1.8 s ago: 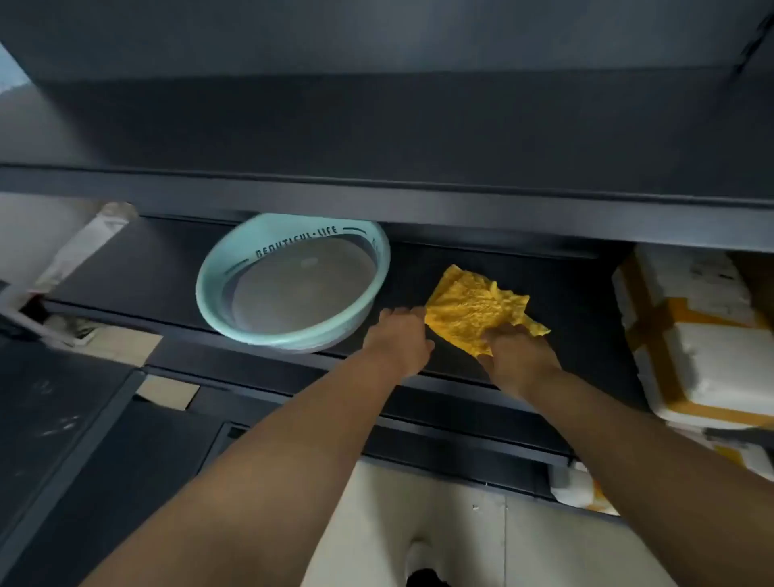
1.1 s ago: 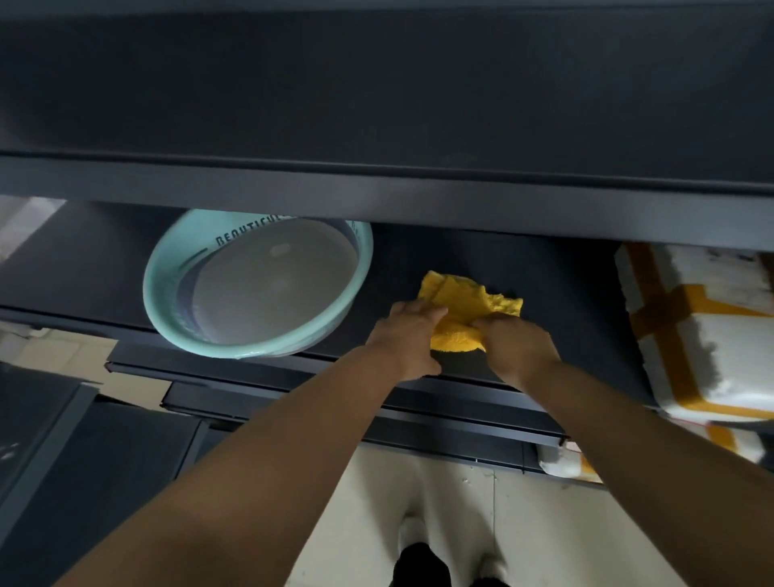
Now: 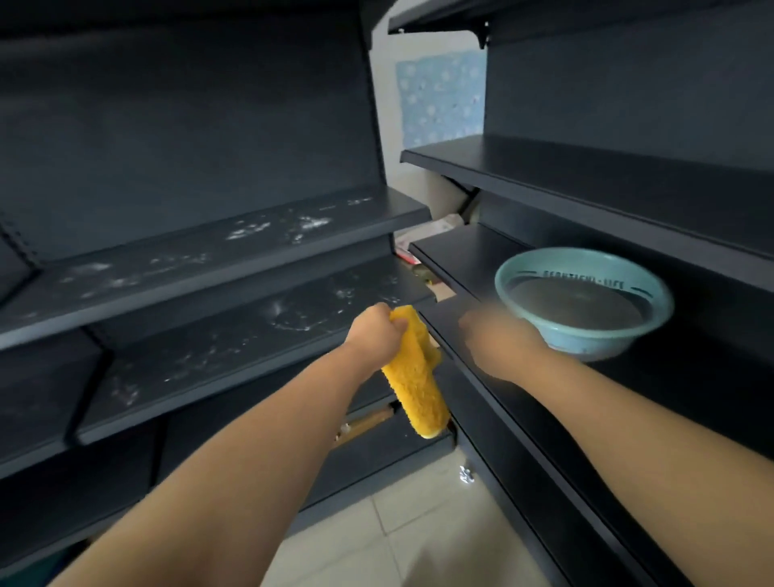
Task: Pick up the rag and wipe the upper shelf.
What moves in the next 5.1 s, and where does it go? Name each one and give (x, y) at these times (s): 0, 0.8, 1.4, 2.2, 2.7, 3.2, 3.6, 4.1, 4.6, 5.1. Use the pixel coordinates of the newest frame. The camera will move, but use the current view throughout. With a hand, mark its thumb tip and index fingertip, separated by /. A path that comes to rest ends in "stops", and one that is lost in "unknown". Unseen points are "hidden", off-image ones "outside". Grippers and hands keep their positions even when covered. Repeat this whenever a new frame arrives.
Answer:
yellow rag: (416, 373) (340, 174) (355, 205) (357, 193) (304, 207) (277, 215) (319, 210) (356, 208) (287, 230) (203, 255)
left hand: (400, 315)/(393, 327) (340, 186)/(341, 191) (379, 205)/(381, 201) (370, 186)/(373, 181) (315, 196)/(313, 196) (298, 206)/(286, 206) (343, 201)/(332, 199) (376, 203)/(371, 197) (304, 223)/(299, 218) (218, 245)/(215, 239)
right hand: (472, 335)/(461, 319) (391, 219)/(389, 211) (398, 204)/(394, 207) (384, 193)/(377, 194) (350, 201)/(340, 202) (377, 203)/(365, 202) (408, 203)/(394, 203) (406, 207)/(393, 206) (338, 222)/(324, 221) (288, 236)/(271, 233)

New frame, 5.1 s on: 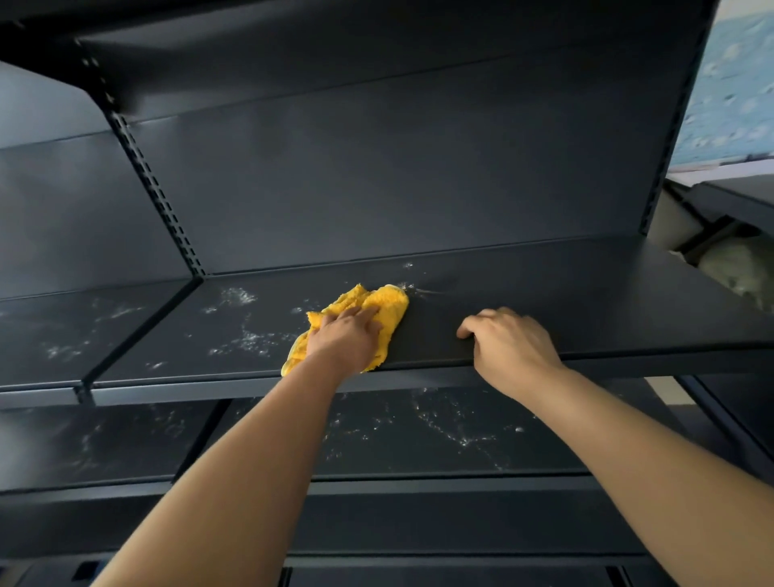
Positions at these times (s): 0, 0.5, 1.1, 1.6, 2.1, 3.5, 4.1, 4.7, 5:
yellow rag: (353, 324) (414, 321) (455, 294) (410, 273) (375, 273) (405, 336) (294, 337) (331, 298) (346, 284)
left hand: (377, 317)/(374, 300) (445, 315)/(445, 300) (489, 287)/(483, 275) (436, 268)/(431, 258) (396, 268)/(395, 259) (237, 339)/(248, 308) (199, 335)/(216, 310) (254, 309)/(270, 290) (279, 296)/(292, 287)
right hand: (486, 334)/(457, 318) (536, 324)/(508, 314) (539, 309)/(515, 301) (472, 294)/(454, 285) (513, 293)/(493, 283) (365, 337)/(389, 318) (260, 335)/(278, 314) (313, 293)/(324, 279) (330, 278)/(339, 267)

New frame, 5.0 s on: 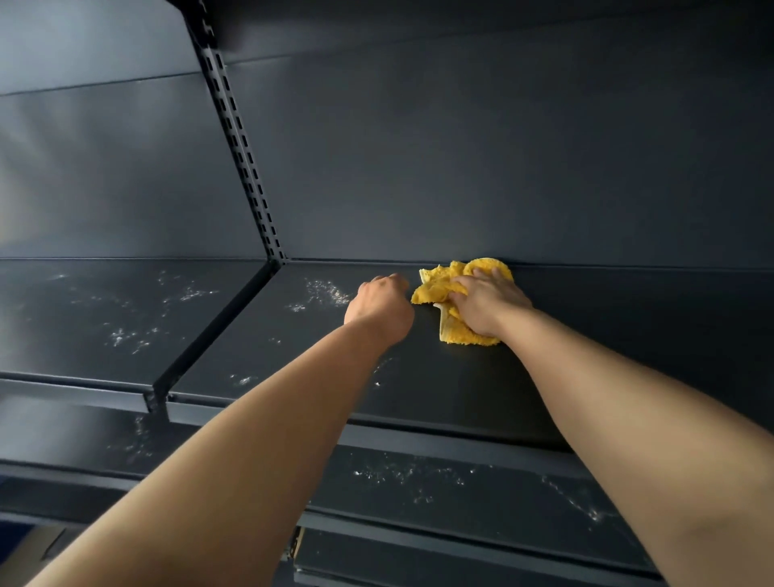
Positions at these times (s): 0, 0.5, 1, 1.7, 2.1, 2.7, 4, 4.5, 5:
yellow rag: (466, 297) (531, 303) (534, 338) (325, 364) (241, 324) (310, 349) (459, 289) (334, 281) (278, 295)
left hand: (390, 306)/(401, 294) (412, 297)/(424, 280) (357, 312)/(377, 295) (239, 339)/(265, 311) (225, 317)/(224, 284) (334, 345)/(337, 312) (469, 284)/(464, 267) (337, 280)/(339, 262) (272, 297)/(281, 278)
right hand: (450, 288)/(455, 272) (524, 295)/(536, 283) (516, 322)/(539, 317) (310, 334)/(332, 327) (238, 295)/(240, 291) (421, 360)/(415, 333) (529, 321)/(510, 300) (385, 308)/(381, 295) (375, 319)/(371, 306)

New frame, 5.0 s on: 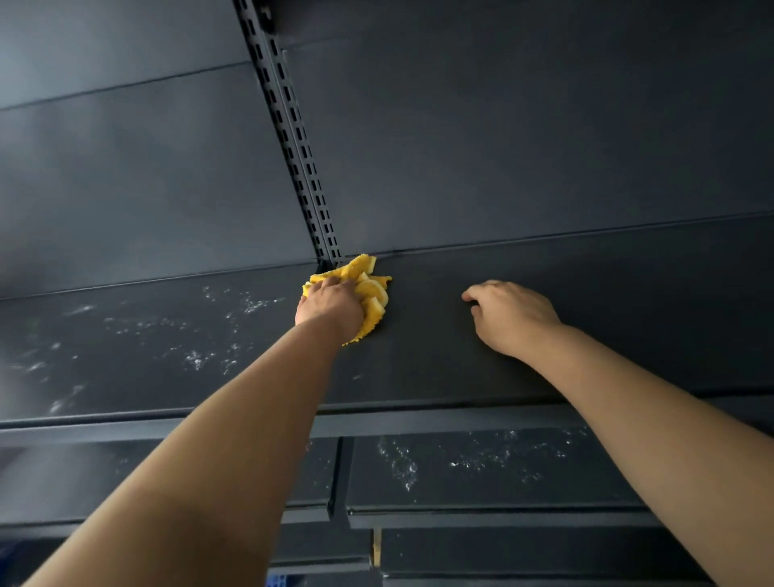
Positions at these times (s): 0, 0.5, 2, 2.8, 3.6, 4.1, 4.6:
yellow rag: (353, 293) (348, 346) (252, 376) (266, 307) (199, 301) (136, 315) (158, 335)
left hand: (351, 296)/(350, 276) (349, 352)/(345, 332) (236, 372)/(258, 349) (266, 299)/(276, 282) (194, 296)/(203, 282) (126, 311)/(140, 298) (153, 334)/(170, 314)
right hand: (477, 301)/(463, 289) (517, 353)/(496, 345) (306, 378)/(300, 367) (286, 330)/(283, 327) (213, 330)/(213, 326) (246, 341)/(238, 324) (238, 343)/(232, 325)

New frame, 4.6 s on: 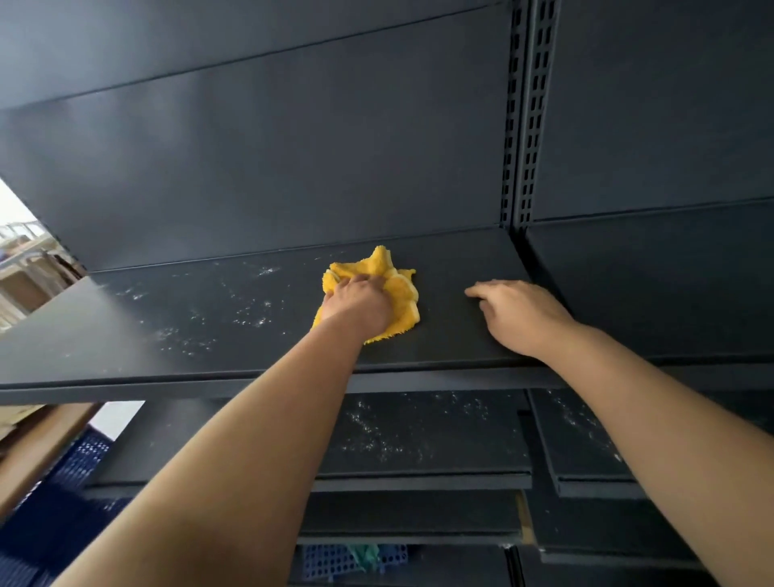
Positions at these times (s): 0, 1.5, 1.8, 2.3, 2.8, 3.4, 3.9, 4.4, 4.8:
yellow rag: (375, 294) (256, 325) (267, 294) (275, 305) (217, 305) (332, 291) (344, 252) (257, 260) (190, 268)
left hand: (379, 292)/(379, 274) (235, 320)/(244, 317) (246, 278)/(266, 279) (293, 328)/(287, 318) (212, 335)/(233, 300) (313, 309)/(346, 288) (328, 276)/(355, 250) (247, 282)/(267, 257) (178, 291)/(200, 265)
right hand: (489, 299)/(466, 283) (335, 339)/(314, 320) (358, 331)/(335, 313) (359, 339)/(339, 319) (353, 338)/(334, 317) (377, 322)/(367, 301) (376, 291)/(362, 273) (297, 297)/(283, 284) (268, 298)/(260, 290)

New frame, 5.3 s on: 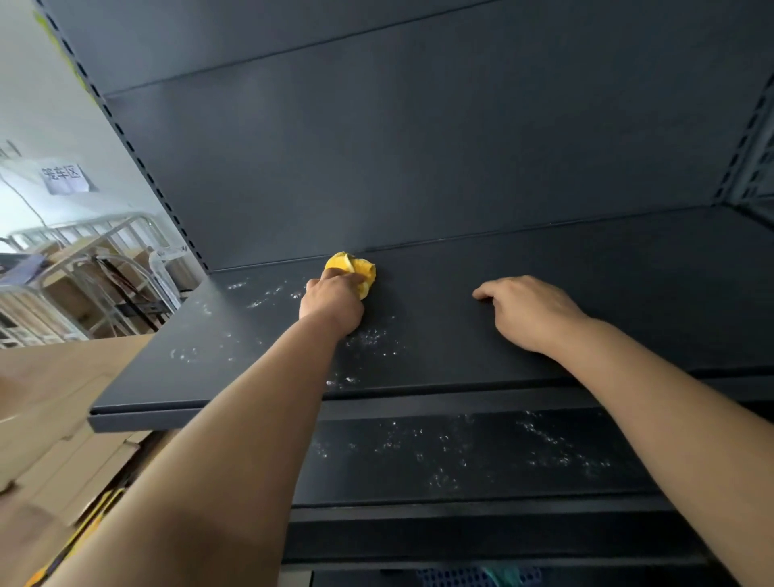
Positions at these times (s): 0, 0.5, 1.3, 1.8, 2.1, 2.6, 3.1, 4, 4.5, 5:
yellow rag: (351, 274) (475, 276) (463, 314) (316, 326) (314, 318) (308, 282) (249, 277) (212, 320) (342, 328) (234, 368)
left hand: (348, 303)/(361, 270) (478, 309)/(486, 274) (447, 350)/(471, 311) (299, 363)/(326, 325) (286, 346)/(327, 319) (287, 307)/(319, 281) (233, 304)/(258, 276) (211, 346)/(229, 317) (336, 362)/(356, 324) (218, 414)/(243, 361)
right hand: (506, 300)/(472, 286) (655, 323)/(598, 295) (555, 350)/(534, 333) (390, 358)/(386, 345) (355, 347)/(352, 335) (342, 329)/(342, 319) (290, 323)/(290, 320) (329, 349)/(334, 354) (425, 382)/(421, 370) (348, 402)/(354, 394)

